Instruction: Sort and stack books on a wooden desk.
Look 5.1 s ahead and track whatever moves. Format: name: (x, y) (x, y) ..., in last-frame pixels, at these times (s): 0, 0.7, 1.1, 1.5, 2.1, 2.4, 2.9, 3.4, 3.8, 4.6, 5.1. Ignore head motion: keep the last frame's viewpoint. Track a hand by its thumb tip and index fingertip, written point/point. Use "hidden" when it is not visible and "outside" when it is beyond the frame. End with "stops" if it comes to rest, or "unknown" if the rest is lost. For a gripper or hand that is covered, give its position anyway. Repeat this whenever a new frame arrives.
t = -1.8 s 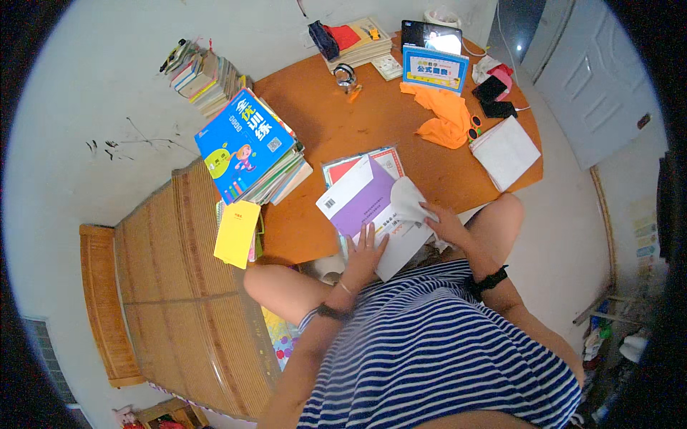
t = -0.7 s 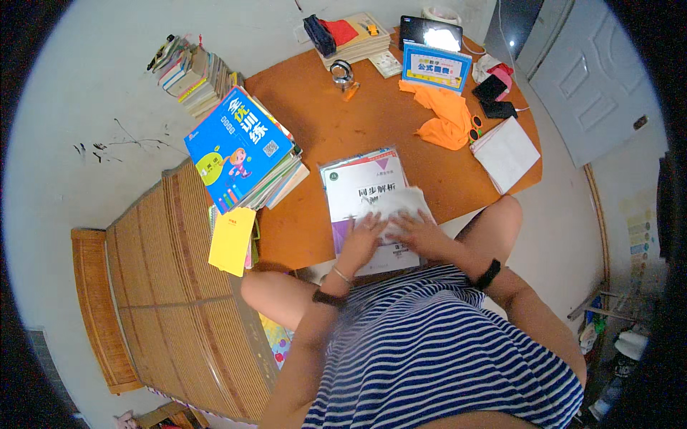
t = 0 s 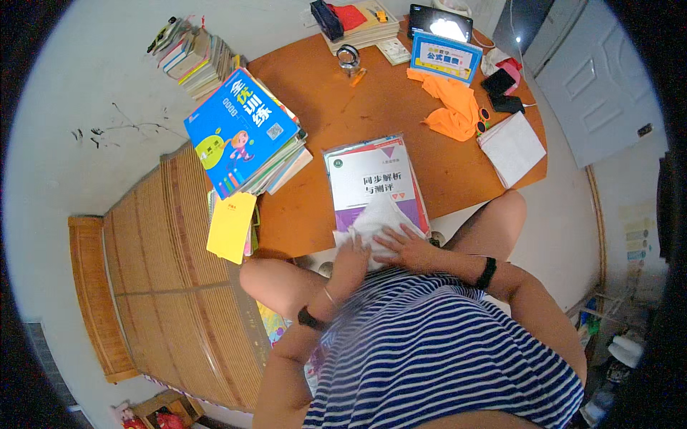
white and purple workbook: (375, 202) (380, 205) (375, 197) (374, 199) (383, 187) (384, 184) (265, 98) (243, 124) stops
white wiping cloth: (377, 226) (375, 154) (388, 223) (439, 171) (451, 161) (451, 161) (451, 161) (451, 161) (451, 157) (368, 201) (377, 196)
left hand: (362, 257)/(365, 245) (366, 176)/(371, 155) (374, 254)/(380, 229) (349, 235)/(334, 224) (368, 224)/(368, 218) (373, 225)/(378, 210) (253, 189)/(243, 176) (266, 174)/(229, 166) (289, 178)/(255, 165) (373, 230)/(372, 208) (372, 213)/(378, 198)
right hand: (396, 266)/(378, 260) (382, 182)/(369, 166) (409, 245)/(392, 239) (457, 185)/(449, 171) (426, 230)/(426, 229) (415, 236)/(407, 229) (341, 133)/(338, 114) (333, 142)/(336, 120) (438, 172)/(446, 151) (387, 226)/(374, 210) (399, 206)/(386, 194)

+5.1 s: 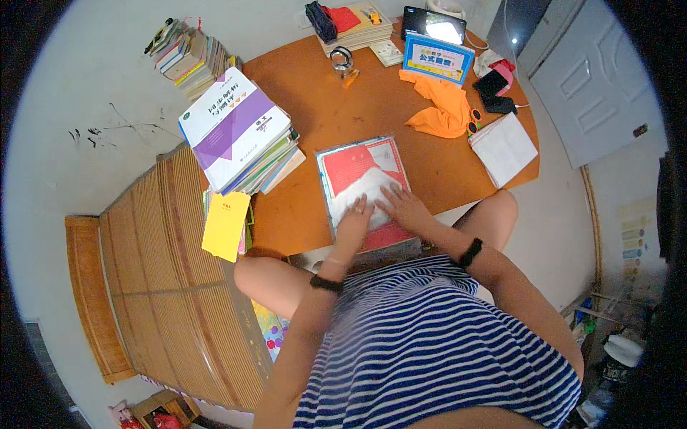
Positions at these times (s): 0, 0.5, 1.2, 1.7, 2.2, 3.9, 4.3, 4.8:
white wiping cloth: (365, 196) (366, 177) (326, 163) (373, 213) (411, 180) (384, 201) (451, 152) (437, 203)
worn red book: (368, 193) (368, 193) (368, 193) (367, 200) (375, 190) (369, 202) (371, 201) (405, 187)
left hand: (362, 214)/(368, 199) (374, 210)/(381, 197) (343, 232)/(331, 212) (355, 240)/(335, 225) (353, 200)/(348, 195) (339, 242)/(307, 206) (330, 217)/(310, 203) (385, 227)/(382, 212)
right hand: (389, 206)/(376, 195) (400, 200)/(390, 191) (349, 166)/(336, 161) (408, 217)/(399, 214) (412, 203)/(416, 194) (406, 199)/(392, 191) (427, 177)/(433, 159) (428, 168)/(402, 185)

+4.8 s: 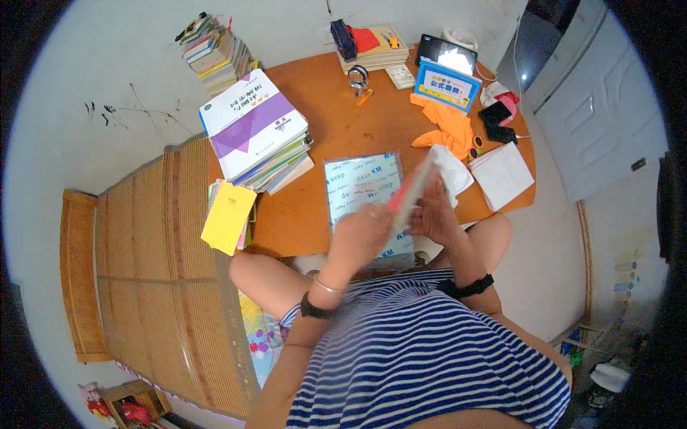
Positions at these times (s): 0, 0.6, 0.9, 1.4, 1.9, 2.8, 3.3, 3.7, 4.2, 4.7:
white wiping cloth: (452, 173) (452, 173) (452, 173) (452, 173) (452, 173) (452, 173) (441, 161) (390, 147) (354, 202) (398, 158)
worn red book: (409, 196) (404, 195) (378, 211) (376, 140) (241, 100) (250, 121) stops
left hand: (386, 233)/(385, 219) (362, 215)/(364, 211) (357, 231)/(349, 221) (333, 187)/(321, 162) (224, 148)/(206, 139) (277, 182)/(247, 177) (357, 259)/(354, 222) (355, 258)/(358, 220) (347, 233)/(346, 210) (356, 255)/(343, 216)
right hand: (431, 183)/(404, 199) (432, 205)/(424, 189) (410, 235)/(406, 220) (432, 158)/(430, 121) (292, 106)/(293, 86) (397, 170)/(400, 148) (435, 187)/(434, 169) (371, 181)/(373, 161) (357, 243)/(345, 228) (375, 193)/(369, 176)

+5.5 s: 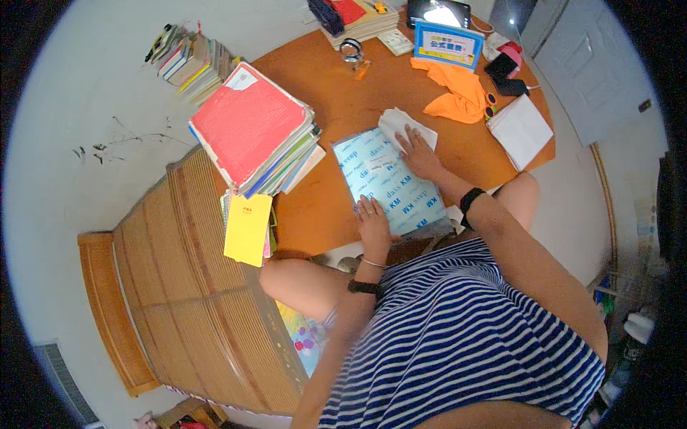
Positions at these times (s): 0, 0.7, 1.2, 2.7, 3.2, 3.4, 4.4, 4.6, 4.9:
white wiping cloth: (407, 131) (382, 157) (450, 135) (419, 135) (339, 185) (377, 128) (349, 140) (324, 180) (372, 195)
left hand: (391, 235)/(369, 199) (394, 235)/(370, 199) (381, 220)/(377, 199) (359, 201)/(349, 194) (368, 209)/(333, 194) (369, 212)/(348, 192) (386, 229)/(350, 192) (378, 221)/(335, 194) (378, 233)/(348, 191)
right hand: (399, 159)/(397, 138) (385, 185)/(373, 170) (441, 155)/(435, 138) (416, 159)/(414, 143) (357, 199)/(346, 189) (385, 154)/(376, 140) (362, 162)/(353, 140) (344, 206)/(333, 187) (397, 217)/(383, 200)

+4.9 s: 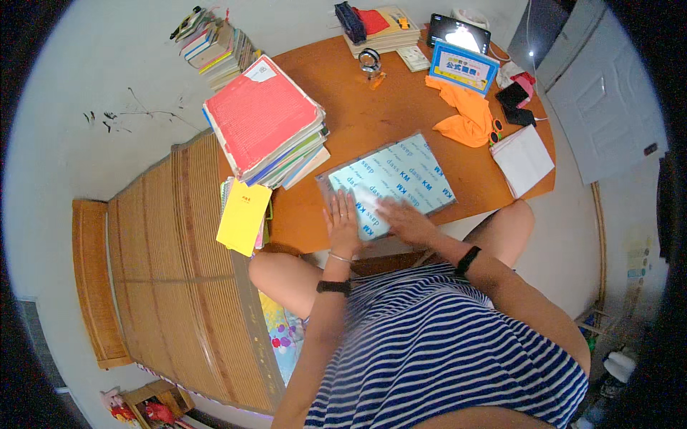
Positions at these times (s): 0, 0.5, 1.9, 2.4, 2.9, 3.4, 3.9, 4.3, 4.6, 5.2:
white wiping cloth: (370, 202) (443, 141) (463, 141) (467, 147) (473, 173) stops
light blue plastic-wrapped paper pack: (390, 187) (391, 182) (396, 186) (392, 182) (390, 184) (398, 185) (358, 136) (342, 123) (336, 109) (321, 92)
left hand: (371, 241)/(348, 195) (371, 224)/(355, 186) (374, 236)/(353, 187) (382, 238)/(361, 194) (362, 214)/(337, 188) (354, 199)/(339, 174) (354, 200)/(342, 189) (340, 199)/(329, 200) (336, 177)/(334, 184) (348, 150)/(344, 153)
right hand: (392, 227)/(381, 208) (442, 160)/(446, 145) (465, 164)/(467, 151) (464, 168)/(467, 156) (449, 202)/(459, 200) (427, 213)/(434, 206) (390, 151)/(392, 130) (387, 155)/(383, 128) (385, 144)/(385, 121) (366, 110)/(372, 95)

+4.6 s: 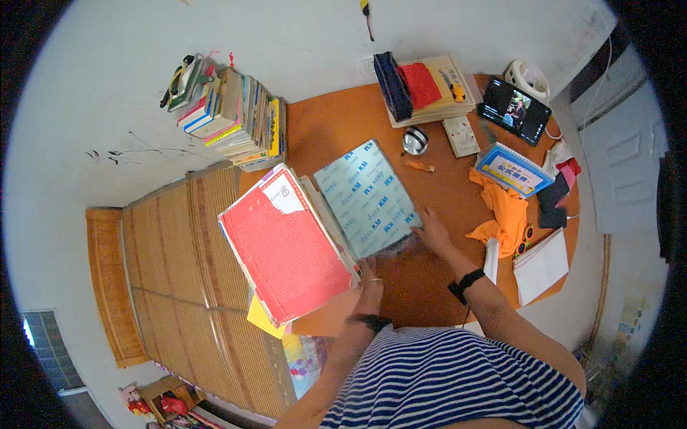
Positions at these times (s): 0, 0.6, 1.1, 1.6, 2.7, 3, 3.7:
light blue plastic-wrapped paper pack: (367, 198) (351, 175) (333, 146) (333, 148) (354, 158) stops
left hand: (360, 257)/(357, 257) (374, 231)/(370, 229) (380, 181)/(379, 177) (379, 184)/(363, 180) (337, 306)/(337, 293) (349, 320)/(350, 310) (296, 335)/(295, 330)
right hand: (413, 231)/(417, 204) (398, 185)/(407, 167) (372, 166)/(371, 145) (377, 173)/(362, 158) (417, 242)/(417, 224) (438, 338)/(442, 337) (436, 343)/(441, 338)

